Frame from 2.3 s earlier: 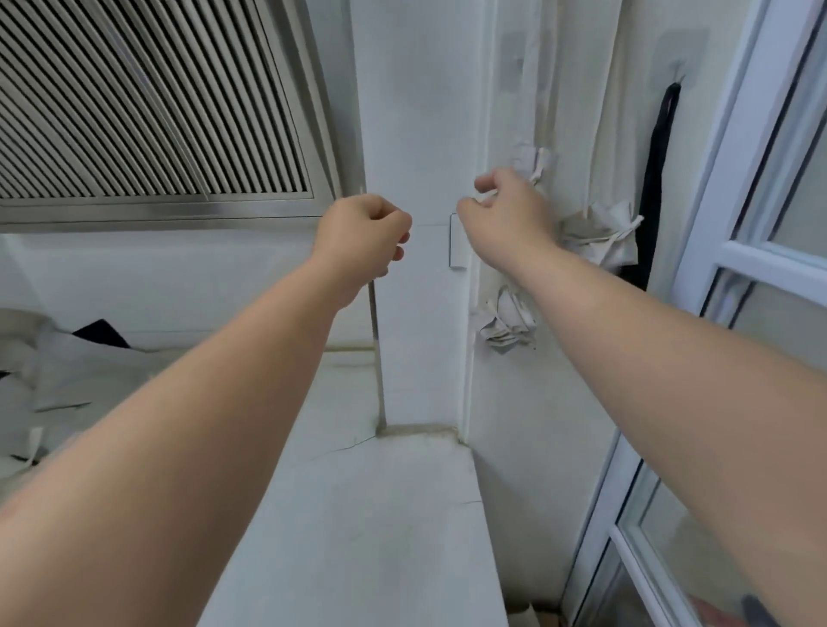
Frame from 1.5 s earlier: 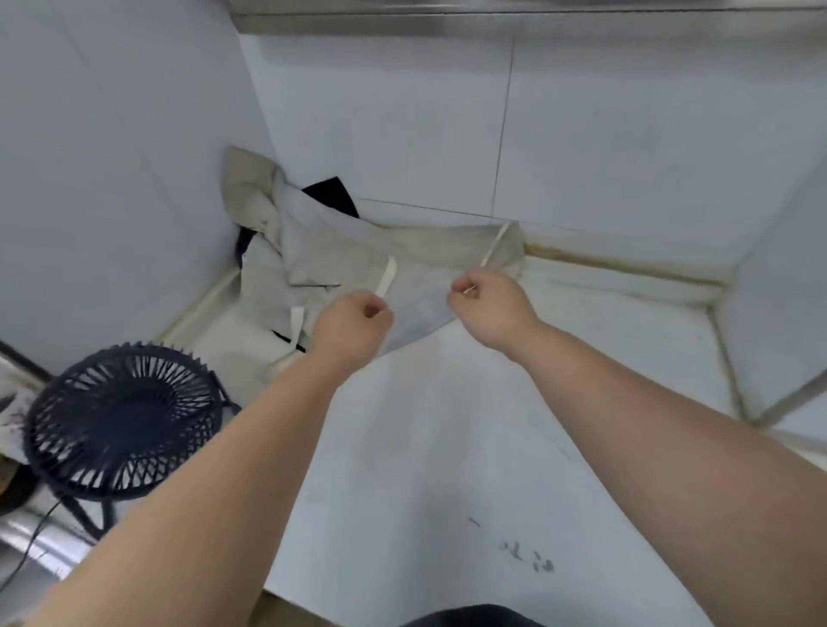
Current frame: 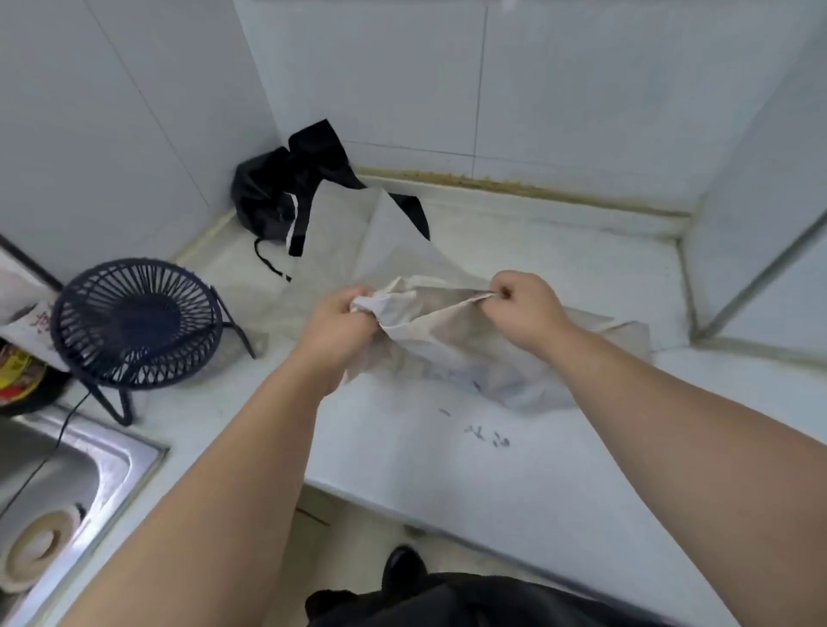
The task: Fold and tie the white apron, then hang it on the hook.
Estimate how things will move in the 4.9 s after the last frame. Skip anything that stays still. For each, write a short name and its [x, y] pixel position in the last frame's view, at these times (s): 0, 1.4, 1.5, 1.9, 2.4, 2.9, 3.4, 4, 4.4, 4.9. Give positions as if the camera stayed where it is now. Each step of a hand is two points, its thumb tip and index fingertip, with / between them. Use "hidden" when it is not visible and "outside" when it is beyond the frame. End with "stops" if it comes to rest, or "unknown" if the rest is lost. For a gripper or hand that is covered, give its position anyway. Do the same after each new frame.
white apron with utensil print: [433, 330] outside outside outside outside outside outside [557, 455] [551, 316] [513, 313]
left hand: [393, 315]/[395, 315] outside outside outside outside outside [202, 598]/[234, 559] [496, 201]/[489, 159] [490, 130]/[499, 89] [493, 257]/[476, 225]
right hand: [476, 298]/[493, 306] outside outside outside outside outside outside [739, 169]/[744, 123] [658, 95]/[671, 65] [571, 264]/[581, 241]

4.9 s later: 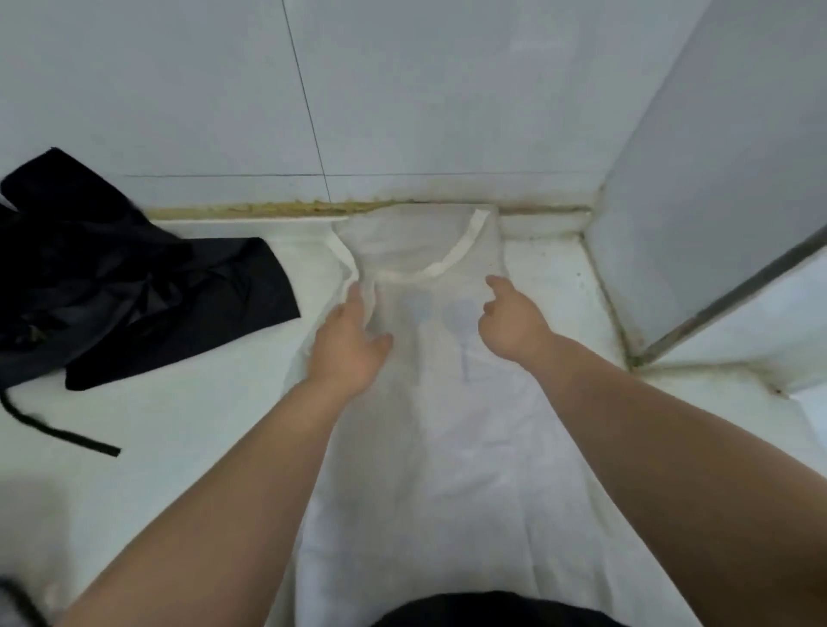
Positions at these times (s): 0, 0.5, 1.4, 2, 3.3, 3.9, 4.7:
white apron with utensil print: [439, 420] [461, 473] [493, 565] [454, 586] outside [451, 571] [431, 470]
left hand: [391, 333]/[356, 285] [540, 519]/[497, 436] [588, 590]/[561, 525] outside/[518, 610] outside [512, 572]/[480, 478] [419, 338]/[417, 324]
right hand: [488, 315]/[490, 274] [614, 467]/[628, 411] [701, 536]/[682, 478] outside/[657, 613] outside [587, 532]/[594, 476] [509, 317]/[490, 293]

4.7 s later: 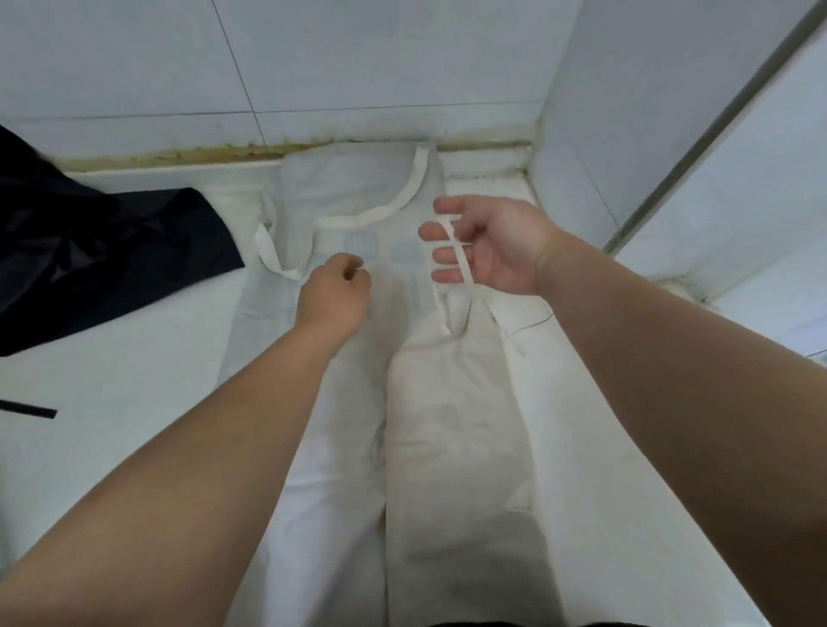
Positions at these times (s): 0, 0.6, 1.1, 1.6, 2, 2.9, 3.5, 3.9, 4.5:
white apron with utensil print: [381, 388] [376, 360] [374, 358] [369, 353] [364, 349] [356, 376] [401, 441] [422, 466] [388, 505]
left hand: [365, 271]/[363, 260] [366, 278]/[364, 297] [425, 290]/[413, 297] [390, 279]/[376, 293] [382, 282]/[381, 289] [417, 372]/[408, 325] [341, 506]/[336, 470] outside outside
right hand: [446, 232]/[426, 211] [484, 244]/[480, 227] [456, 250]/[451, 254] [454, 236]/[463, 228] [437, 249]/[455, 262] [440, 375]/[445, 335] [506, 454]/[513, 403] [400, 607]/[404, 537] outside/[332, 543]

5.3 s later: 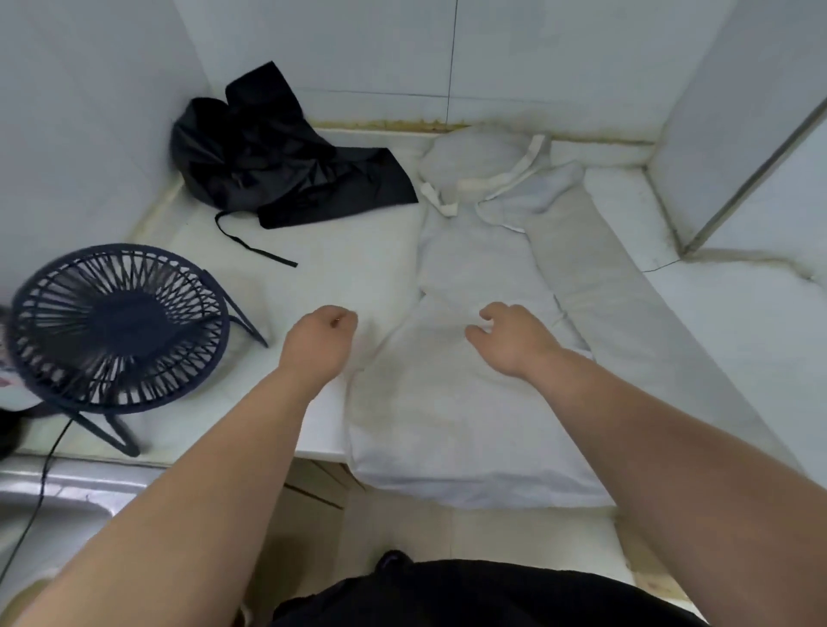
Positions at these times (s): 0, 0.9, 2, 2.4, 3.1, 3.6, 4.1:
white apron with utensil print: [510, 323] [494, 273] [470, 265] [472, 277] [482, 302] [492, 306] [495, 306]
left hand: [346, 312]/[353, 327] [470, 202]/[466, 202] [438, 189]/[466, 175] [454, 191]/[430, 203] [419, 257]/[410, 231] [421, 272]/[384, 250] [379, 301]/[326, 277]
right hand: [466, 326]/[481, 311] [462, 200]/[456, 196] [447, 144]/[441, 178] [493, 139]/[491, 161] [442, 243]/[444, 217] [456, 265]/[478, 235] [447, 296]/[455, 275]

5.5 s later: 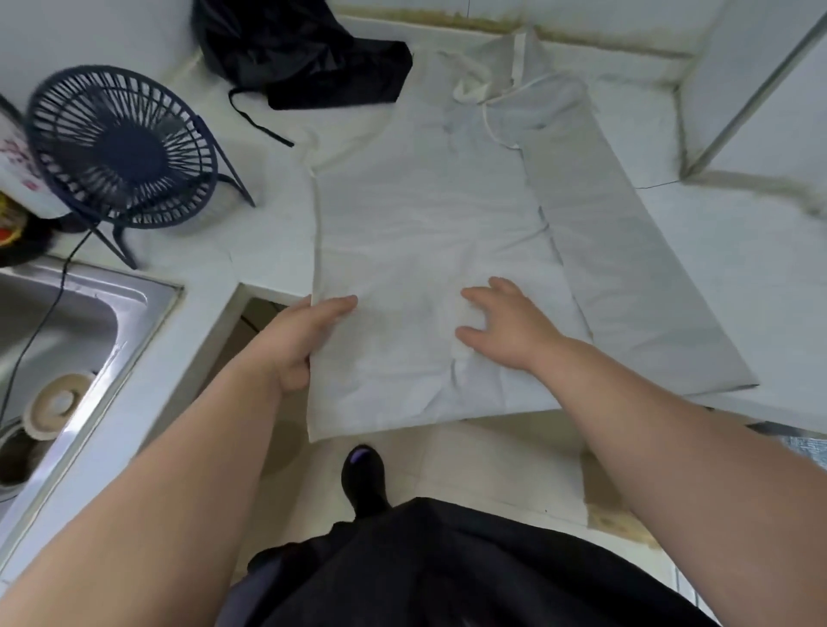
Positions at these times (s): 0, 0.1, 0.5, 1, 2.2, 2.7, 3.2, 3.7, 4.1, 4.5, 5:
white apron with utensil print: [491, 246] [493, 251] [528, 244] [554, 239] [533, 187] [534, 192] [525, 190] [532, 194] [534, 194] [535, 188] [541, 212]
left hand: [358, 304]/[362, 302] [369, 322]/[371, 306] [463, 282]/[469, 221] [426, 287]/[441, 266] [430, 128]/[417, 147] [448, 98]/[437, 117] [422, 131]/[443, 130] [442, 127]/[446, 134] [444, 130]/[424, 134] [481, 169]/[483, 165] [475, 198]/[471, 204]
right hand: [454, 331]/[459, 284] [452, 352]/[455, 302] [514, 255]/[477, 284] [569, 328]/[570, 328] [502, 191]/[514, 216] [509, 183]/[512, 200] [473, 148]/[495, 161] [517, 150]/[518, 156] [519, 162]/[526, 178] [503, 173]/[545, 160] [466, 220]/[516, 204]

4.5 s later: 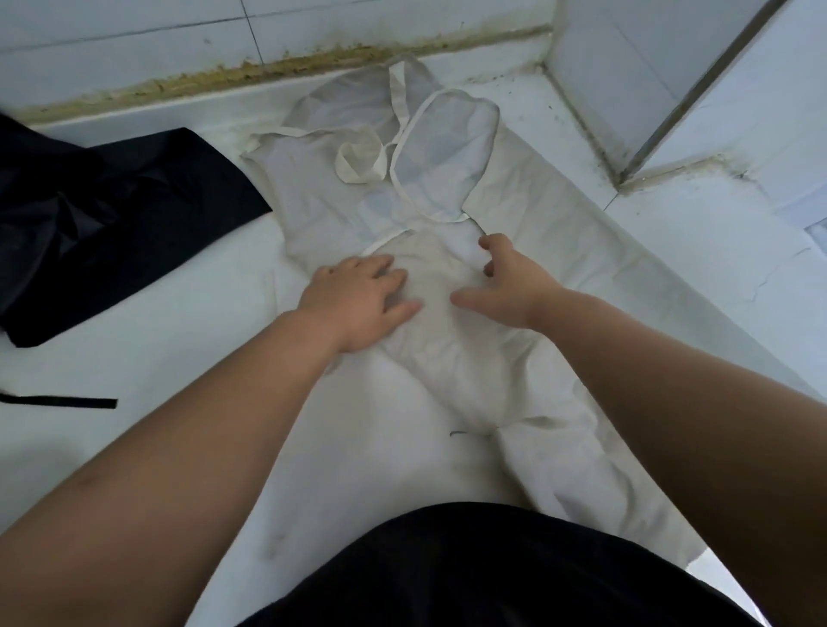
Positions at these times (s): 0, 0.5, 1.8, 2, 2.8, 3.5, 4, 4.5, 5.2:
white apron with utensil print: [498, 291] [532, 330] [596, 387] [605, 405] [614, 428] [616, 413] [624, 391] [609, 370] [608, 362]
left hand: [425, 302]/[406, 273] [443, 348]/[426, 337] [525, 556]/[521, 595] [597, 585]/[581, 618] [591, 619]/[572, 623] [556, 605]/outside [639, 515]/[599, 486] [637, 459]/[590, 460] [655, 477]/[605, 428]
right hand: [452, 291]/[481, 240] [460, 399]/[494, 330] [529, 499]/[526, 455] [548, 532]/[530, 494] [545, 580]/[500, 521] [559, 596]/[505, 515] [664, 446]/[647, 418] [677, 489]/[681, 456] [661, 470]/[650, 439]

